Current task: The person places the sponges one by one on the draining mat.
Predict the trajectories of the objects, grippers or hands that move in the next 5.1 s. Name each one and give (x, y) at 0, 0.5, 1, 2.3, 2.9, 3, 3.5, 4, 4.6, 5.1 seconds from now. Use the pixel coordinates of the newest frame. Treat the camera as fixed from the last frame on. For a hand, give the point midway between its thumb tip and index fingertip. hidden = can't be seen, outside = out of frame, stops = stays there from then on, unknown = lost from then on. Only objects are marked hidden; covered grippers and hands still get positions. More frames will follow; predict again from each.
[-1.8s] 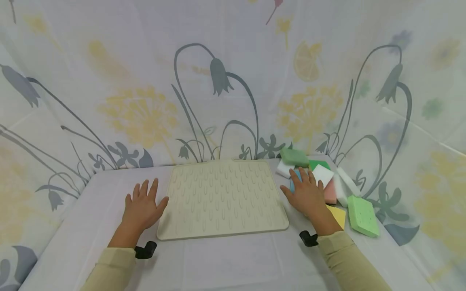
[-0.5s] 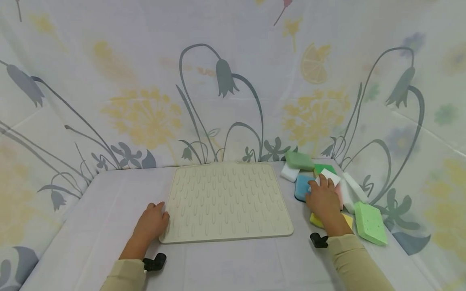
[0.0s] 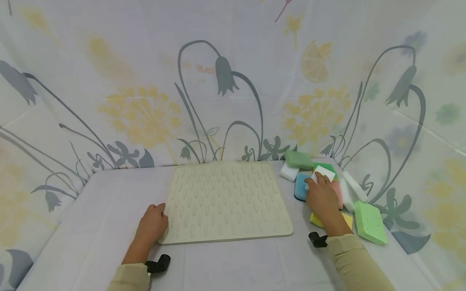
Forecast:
white rectangular sponge: (323, 176) (299, 172) (276, 170) (239, 168) (226, 170) (224, 170) (212, 173) (202, 175) (194, 176) (188, 177)
right hand: (308, 184) (288, 182) (266, 182) (232, 180) (219, 182) (217, 182) (206, 185) (197, 187) (188, 186) (182, 186)

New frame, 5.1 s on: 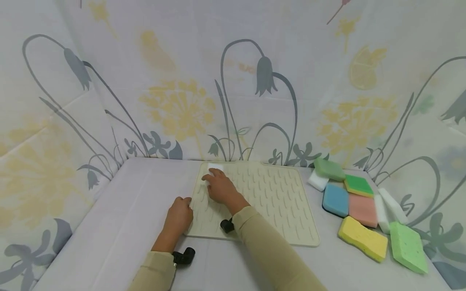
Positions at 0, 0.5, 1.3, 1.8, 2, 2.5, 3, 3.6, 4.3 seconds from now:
right hand: (209, 182) (204, 180) (205, 183) (214, 185) (219, 186) (240, 189) (258, 190) (276, 184) (297, 182)

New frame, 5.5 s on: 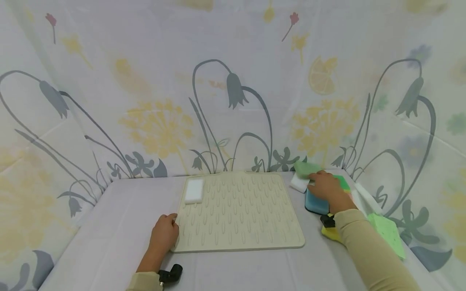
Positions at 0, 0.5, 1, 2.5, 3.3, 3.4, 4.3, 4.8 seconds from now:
green and yellow scouring sponge: (341, 182) (335, 179) (329, 177) hidden hidden hidden (297, 184) (282, 187)
right hand: (309, 180) (321, 180) (325, 183) (325, 177) (315, 180) (313, 180) (292, 183) (278, 187)

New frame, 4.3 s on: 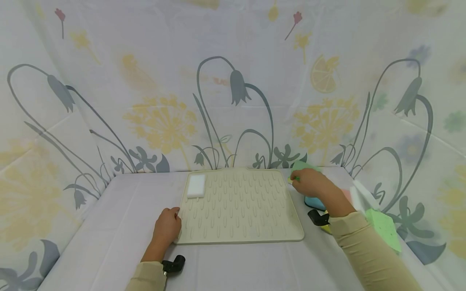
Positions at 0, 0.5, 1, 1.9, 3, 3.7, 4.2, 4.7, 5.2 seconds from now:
green and yellow scouring sponge: (297, 179) (283, 182) (268, 186) (242, 193) (217, 199) (203, 203) (197, 205) (195, 207) (193, 209)
right hand: (293, 179) (279, 183) (266, 188) (242, 197) (216, 206) (201, 211) (194, 214) (189, 219) (187, 221)

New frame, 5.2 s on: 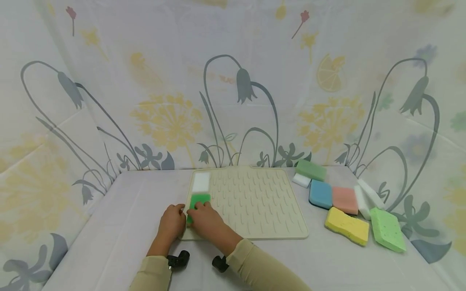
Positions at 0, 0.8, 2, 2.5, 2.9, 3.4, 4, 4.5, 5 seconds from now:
right hand: (193, 217) (193, 219) (231, 204) (244, 200) (254, 198) (268, 196) (284, 194) (296, 193) (304, 193)

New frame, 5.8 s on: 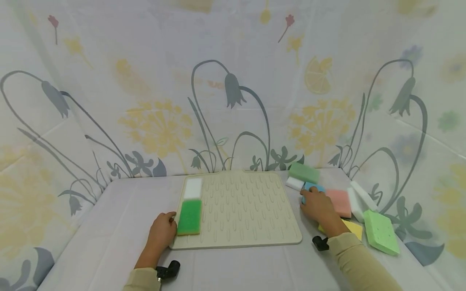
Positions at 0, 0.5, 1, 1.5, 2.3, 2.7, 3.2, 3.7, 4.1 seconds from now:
blue sponge: (313, 193) (313, 193) (311, 192) (307, 192) (295, 190) (285, 186) (271, 184) (259, 183) (250, 182)
right hand: (303, 198) (305, 197) (304, 197) (301, 196) (289, 194) (279, 192) (266, 190) (255, 189) (247, 189)

